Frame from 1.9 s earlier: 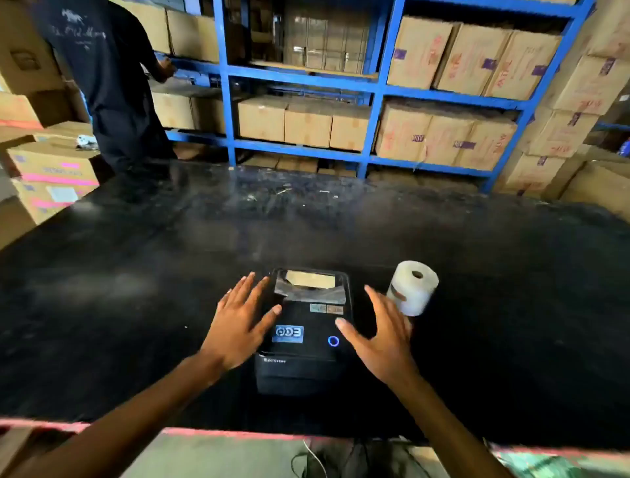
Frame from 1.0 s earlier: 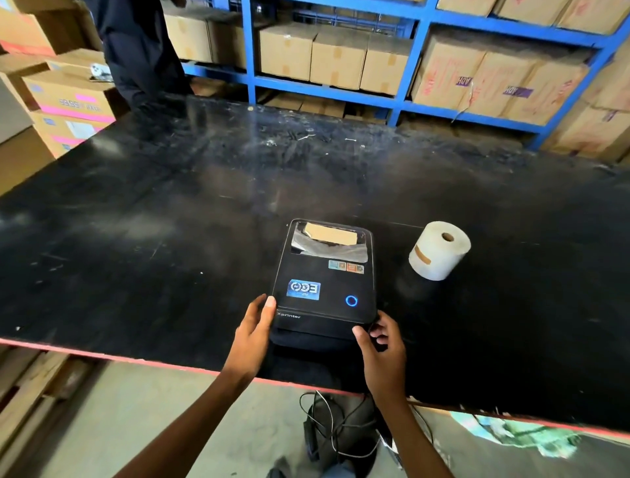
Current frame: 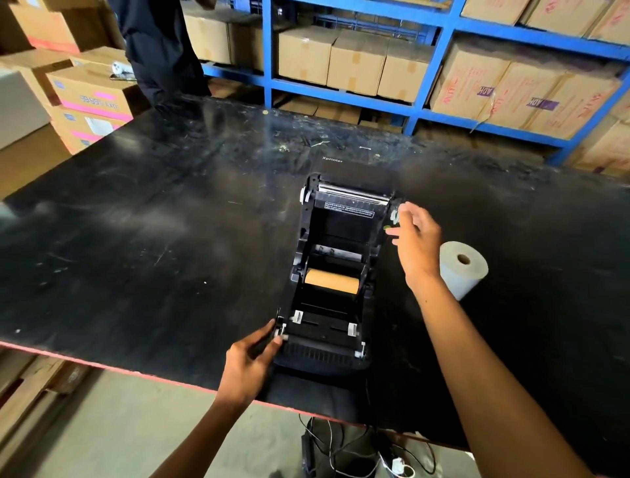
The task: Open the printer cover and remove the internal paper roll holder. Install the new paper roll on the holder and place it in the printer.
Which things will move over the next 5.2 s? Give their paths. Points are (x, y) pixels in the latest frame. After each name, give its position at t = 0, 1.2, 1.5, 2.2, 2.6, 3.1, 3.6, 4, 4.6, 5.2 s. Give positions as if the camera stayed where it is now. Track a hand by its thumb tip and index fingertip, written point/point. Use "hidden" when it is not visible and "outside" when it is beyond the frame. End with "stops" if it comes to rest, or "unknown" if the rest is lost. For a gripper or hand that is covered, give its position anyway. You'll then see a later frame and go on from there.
white paper roll: (461, 269) (461, 269) (461, 269) (461, 269) (461, 269) (461, 269) (461, 269) (456, 269) (498, 294) (517, 300)
brown cardboard core: (332, 281) (414, 276) (491, 311) (482, 341) (465, 324) (451, 335) (455, 339) stops
black roll holder spindle: (362, 286) (447, 285) (497, 315) (485, 343) (484, 335) (454, 355) stops
black holder end plate: (304, 276) (387, 260) (463, 282) (436, 318) (437, 317) (439, 316) (439, 316) (439, 316) hidden hidden
tan tape strip: (435, 278) (435, 278) (435, 278) (435, 278) (435, 278) (435, 278) (435, 278) (460, 280) (509, 283) (557, 312)
left hand: (281, 341)/(276, 322) (383, 277)/(389, 254) (454, 303)/(455, 280) (430, 321)/(425, 307) (454, 328)/(449, 315) (441, 341)/(432, 330) (434, 273)/(426, 279) (435, 255)/(436, 275) (499, 277)/(494, 292) (539, 298)/(498, 292)
right hand: (403, 206)/(400, 204) (443, 282)/(446, 282) (521, 317)/(519, 320) (510, 340)/(508, 349) (508, 328)/(512, 341) (481, 346)/(499, 368) (487, 284)/(492, 271) (450, 274)/(459, 257) (521, 296)/(507, 297) (553, 299)/(539, 308)

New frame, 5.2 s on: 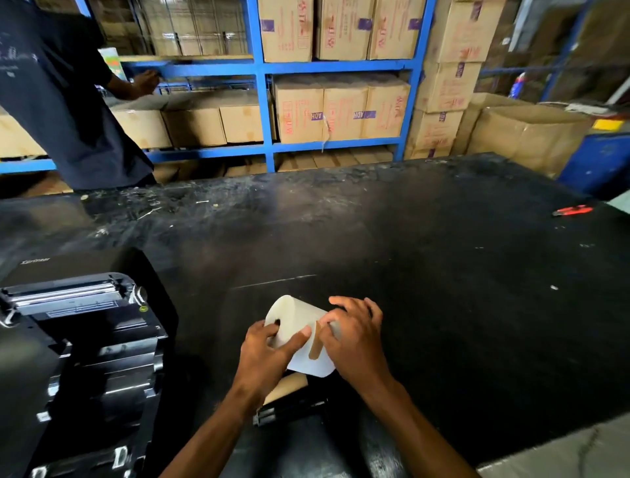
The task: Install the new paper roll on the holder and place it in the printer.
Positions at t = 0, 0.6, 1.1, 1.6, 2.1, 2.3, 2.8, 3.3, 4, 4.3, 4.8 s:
white paper roll: (301, 335) (297, 355) (287, 359) (249, 372) (257, 360) (260, 354) (289, 347) (305, 340) (322, 322) (320, 328) (314, 329)
black roll holder spindle: (292, 409) (292, 409) (292, 409) (321, 400) (328, 331) (334, 324) (334, 339) (259, 341) (289, 313) (285, 322) (277, 322)
black holder end plate: hidden hidden hidden hidden hidden hidden hidden hidden (263, 362) (248, 327) (268, 317)
tan tape strip: (317, 342) (366, 438) (364, 432) stops
left hand: (311, 328)/(290, 330) (284, 339)/(290, 355) (269, 344)/(279, 352) (221, 358)/(227, 358) (225, 349)/(238, 349) (230, 344)/(244, 342) (267, 331)/(272, 334) (286, 323)/(284, 331) (260, 374)/(256, 356) (255, 332)/(260, 332) (265, 328)/(269, 307)
right hand: (324, 323)/(326, 333) (361, 421)/(366, 424) (342, 392)/(351, 390) (343, 372)/(349, 372) (360, 332)/(360, 330) (369, 319)/(374, 309) (333, 323)/(327, 305) (323, 320)/(317, 304) (348, 302)/(331, 306) (345, 307)/(327, 311) (338, 308)/(318, 314)

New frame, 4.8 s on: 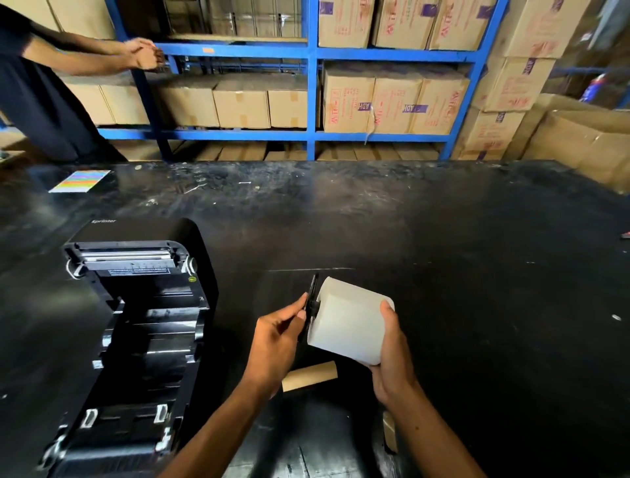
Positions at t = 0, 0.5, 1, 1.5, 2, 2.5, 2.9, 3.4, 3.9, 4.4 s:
white paper roll: (350, 320) (325, 325) (186, 347) (111, 345) (111, 346) (117, 347) (129, 355) (132, 357) stops
black roll holder spindle: (313, 309) (276, 320) (231, 316) (153, 323) hidden hidden hidden hidden hidden hidden
black holder end plate: (310, 303) (284, 318) hidden hidden hidden hidden hidden hidden hidden hidden
left hand: (304, 312)/(309, 293) (277, 327)/(279, 309) (145, 363)/(150, 345) (76, 357)/(93, 332) (83, 340)/(98, 338) (88, 355)/(101, 340) (101, 362)/(113, 346) (104, 355)/(106, 360) (100, 372)/(85, 390) (99, 384)/(84, 407)
right hand: (378, 303)/(356, 306) (351, 306)/(339, 296) (203, 330)/(221, 297) (107, 335)/(149, 302) (118, 350)/(159, 302) (126, 359)/(161, 309) (144, 363)/(174, 318) (151, 364)/(170, 337) (159, 377)/(166, 397) (155, 380)/(162, 393)

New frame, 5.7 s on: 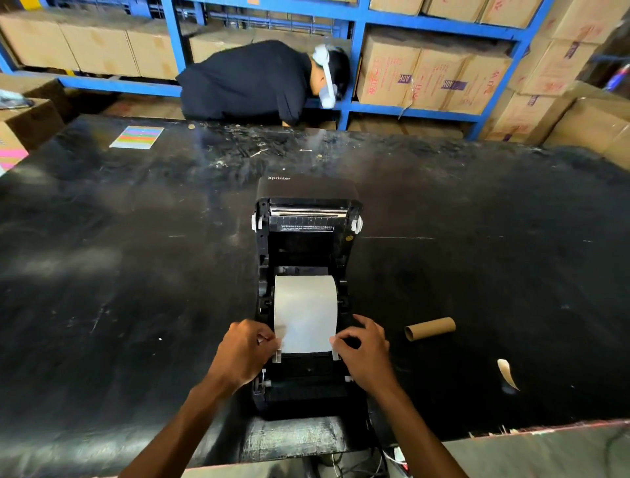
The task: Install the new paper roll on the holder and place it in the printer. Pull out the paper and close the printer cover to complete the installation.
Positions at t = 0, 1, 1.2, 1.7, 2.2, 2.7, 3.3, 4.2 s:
left hand: (279, 339)/(270, 355) (278, 340)/(272, 351) (280, 337)/(278, 344) (274, 339)/(273, 352) (274, 336)/(271, 352) (276, 340)/(272, 354) (271, 338)/(274, 351) (273, 338)/(275, 350)
right hand: (333, 338)/(332, 342) (328, 335)/(329, 344) (328, 335)/(328, 343) (332, 333)/(330, 340) (330, 343)/(333, 354) (328, 331)/(332, 344) (334, 334)/(334, 353) (330, 366)/(329, 365)

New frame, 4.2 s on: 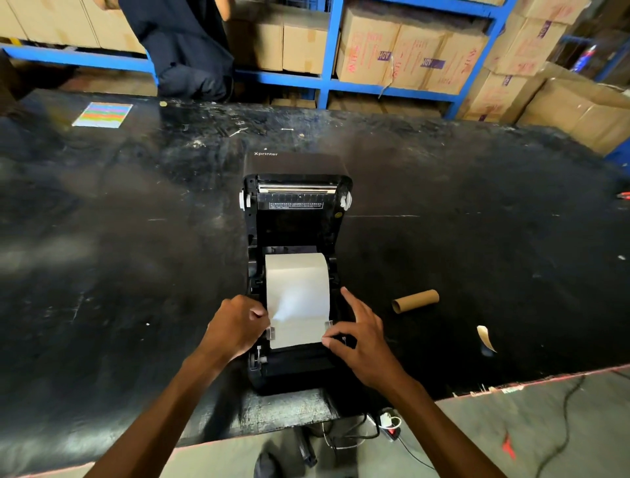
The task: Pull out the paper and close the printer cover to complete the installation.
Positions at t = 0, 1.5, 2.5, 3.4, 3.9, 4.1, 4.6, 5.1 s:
black printer cover: (296, 193) (296, 193) (301, 255) (303, 299) stops
white paper roll: (297, 287) (303, 304) (304, 313) hidden hidden hidden hidden hidden
left hand: (266, 316)/(268, 327) (276, 429)/(280, 409) (234, 343)/(253, 366) (250, 343)/(260, 363) (245, 341)/(261, 362) stops
right hand: (323, 339)/(322, 339) (335, 413)/(337, 412) (338, 273)/(347, 246) (350, 336)/(340, 331) (351, 335)/(345, 329) stops

